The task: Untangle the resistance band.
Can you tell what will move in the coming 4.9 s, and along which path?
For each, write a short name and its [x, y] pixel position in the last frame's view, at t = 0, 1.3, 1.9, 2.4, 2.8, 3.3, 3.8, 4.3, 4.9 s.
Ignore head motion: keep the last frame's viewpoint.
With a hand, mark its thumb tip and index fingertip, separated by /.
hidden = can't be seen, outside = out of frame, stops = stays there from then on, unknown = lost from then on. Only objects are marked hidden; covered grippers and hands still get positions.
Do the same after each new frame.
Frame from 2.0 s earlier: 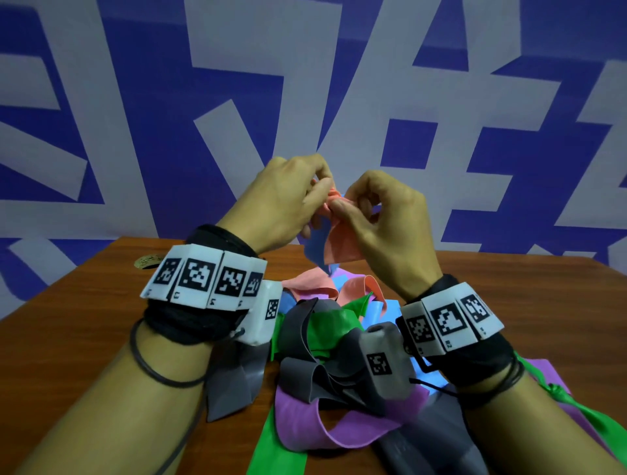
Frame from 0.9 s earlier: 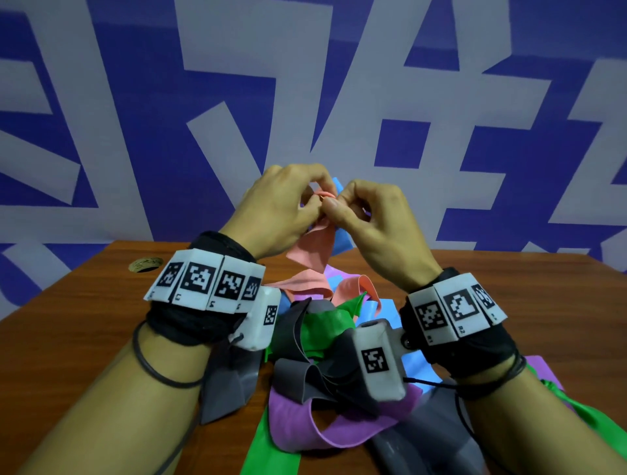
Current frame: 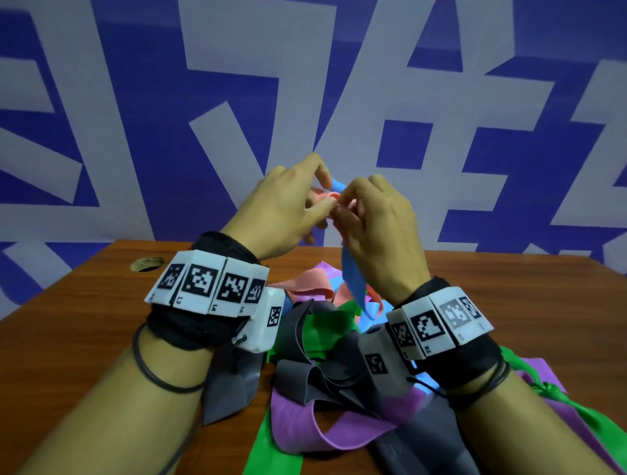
salmon pink resistance band: [327, 199] [339, 216] [334, 220] [336, 229] [322, 234] [342, 228] [344, 225] [334, 218] [322, 239]
light blue resistance band: [353, 269] [333, 271] [326, 274] [322, 278] [299, 273] [313, 264] [312, 266] [308, 269] [291, 263]
left hand: [337, 194]/[331, 190] [351, 187]/[346, 186] [317, 198]/[332, 198] [341, 203]/[339, 196] [317, 198]/[325, 200] [319, 196]/[321, 204] [311, 191]/[316, 204] [326, 181]/[306, 210] [288, 200]/[318, 189]
right hand: [336, 206]/[343, 208] [342, 195]/[344, 212] [341, 200]/[346, 227] [346, 195]/[349, 227] [333, 204]/[335, 238] [336, 195]/[346, 232] [337, 199]/[349, 227] [331, 213]/[347, 208] [324, 224]/[346, 234]

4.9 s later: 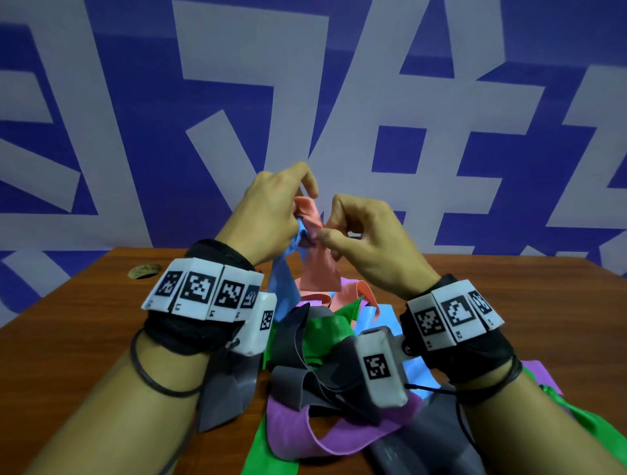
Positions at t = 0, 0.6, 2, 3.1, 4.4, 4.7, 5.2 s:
salmon pink resistance band: [316, 245] [327, 218] [304, 236] hidden hidden hidden [214, 320]
light blue resistance band: [285, 269] [303, 253] [273, 304] stops
green resistance band: [326, 333] [326, 333] [326, 333] [327, 274] [330, 233] [310, 257] [296, 295]
dark gray resistance band: [290, 343] [290, 343] [290, 343] [316, 321] [323, 315] [317, 371] [317, 371]
left hand: [282, 206]/[312, 196] [306, 194]/[320, 200] [270, 201]/[305, 207] [328, 238]/[335, 245] [331, 252]/[320, 225] [312, 252]/[333, 219] [448, 335]/[432, 320]
right hand: [317, 230]/[339, 240] [323, 214]/[331, 213] [379, 244]/[340, 221] [331, 283]/[319, 277] [328, 245]/[326, 249] [328, 243]/[332, 256] [465, 330]/[457, 321]

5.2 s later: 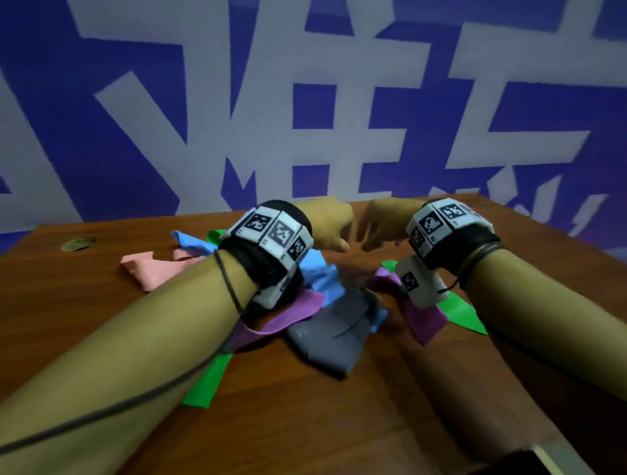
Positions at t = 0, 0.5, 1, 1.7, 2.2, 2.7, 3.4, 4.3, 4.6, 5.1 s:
knotted green and purple bands: [426, 304] [423, 286] [300, 229] [226, 210] [231, 202] [225, 189] [219, 175] [213, 176] [218, 175] [215, 171]
left hand: [346, 250]/[336, 242] [380, 307]/[383, 262] [268, 209]/[289, 203] [234, 221]/[240, 185] [250, 214]/[242, 186] [229, 195]/[239, 173] [227, 176]/[229, 149] [232, 182]/[227, 164] [232, 175]/[232, 166] [227, 175]/[228, 161]
right hand: [363, 248]/[360, 243] [407, 288]/[398, 269] [285, 232]/[291, 188] [244, 217]/[239, 188] [229, 195]/[246, 188] [242, 172]/[247, 180] [236, 176]/[242, 176] [223, 178]/[236, 173] [229, 183]/[248, 176] [234, 176]/[244, 173]

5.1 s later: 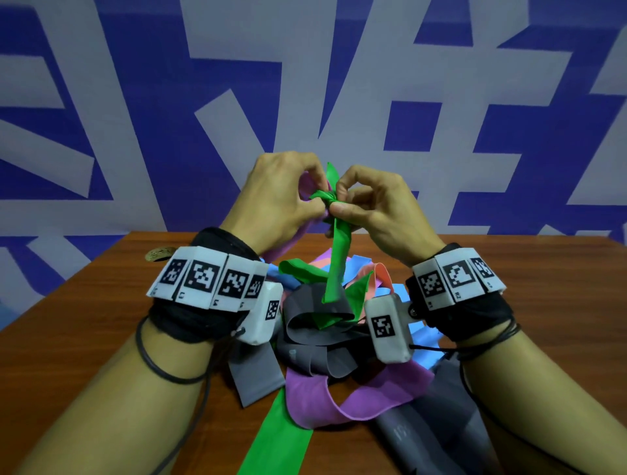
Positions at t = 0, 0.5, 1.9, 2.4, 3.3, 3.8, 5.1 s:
knotted green and purple bands: [328, 208] [321, 216] [322, 221] [323, 208] [318, 212] [316, 216] [320, 211]
left hand: [325, 205]/[328, 190] [319, 207]/[319, 200] [314, 205]/[318, 205] [308, 195]/[320, 188] [314, 194]/[312, 196] [313, 194]/[310, 200] [326, 197]/[316, 197]
right hand: [332, 207]/[344, 203] [322, 215]/[334, 211] [315, 209]/[333, 216] [335, 190]/[328, 207] [321, 210]/[334, 209] [318, 213]/[329, 206] [323, 205]/[331, 203]

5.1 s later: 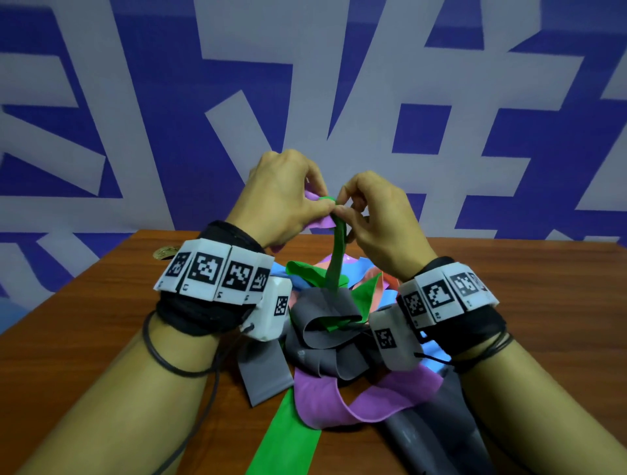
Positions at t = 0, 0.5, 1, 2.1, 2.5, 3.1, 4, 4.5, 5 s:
knotted green and purple bands: [330, 213] [330, 231] [330, 226] [320, 215] [324, 226] [328, 220] [321, 198] [321, 212] [318, 207]
left hand: [337, 198]/[327, 198] [325, 199]/[323, 208] [331, 206]/[336, 203] [325, 191]/[318, 199] [324, 186]/[321, 198] [324, 189]/[324, 191] [321, 183]/[335, 177] [320, 197]/[333, 189] [321, 200]/[317, 195]
right hand: [334, 206]/[341, 204] [325, 215]/[332, 212] [335, 219]/[348, 223] [329, 205]/[331, 199] [337, 207]/[338, 202] [327, 205]/[344, 205] [333, 188]/[342, 199] [331, 205]/[341, 205] [313, 216]/[332, 211]

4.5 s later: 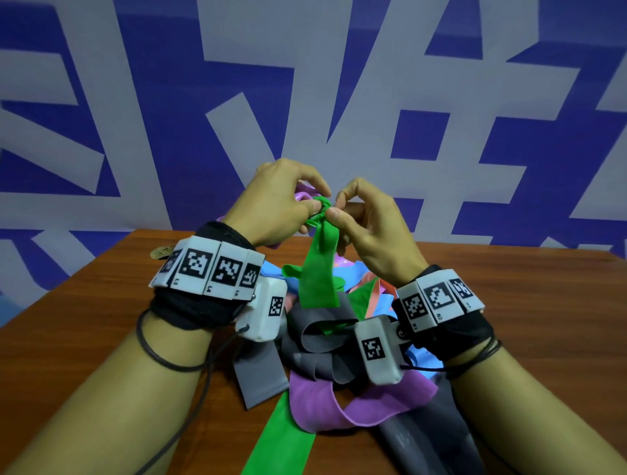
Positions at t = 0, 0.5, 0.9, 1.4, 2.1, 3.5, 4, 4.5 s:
knotted green and purple bands: [319, 215] [316, 211] [318, 215] [319, 209] [320, 218] [313, 210] [319, 210] [330, 206]
left hand: [319, 201]/[332, 193] [320, 204]/[316, 199] [325, 203]/[321, 201] [319, 187]/[316, 190] [319, 207]/[321, 206] [312, 185]/[313, 192] [320, 187]/[314, 195] [329, 191]/[328, 184]
right hand: [330, 209]/[339, 210] [311, 220]/[331, 215] [313, 214]/[342, 224] [324, 209]/[344, 213] [315, 216]/[332, 214] [326, 197]/[327, 189] [319, 208]/[327, 203] [328, 203]/[343, 203]

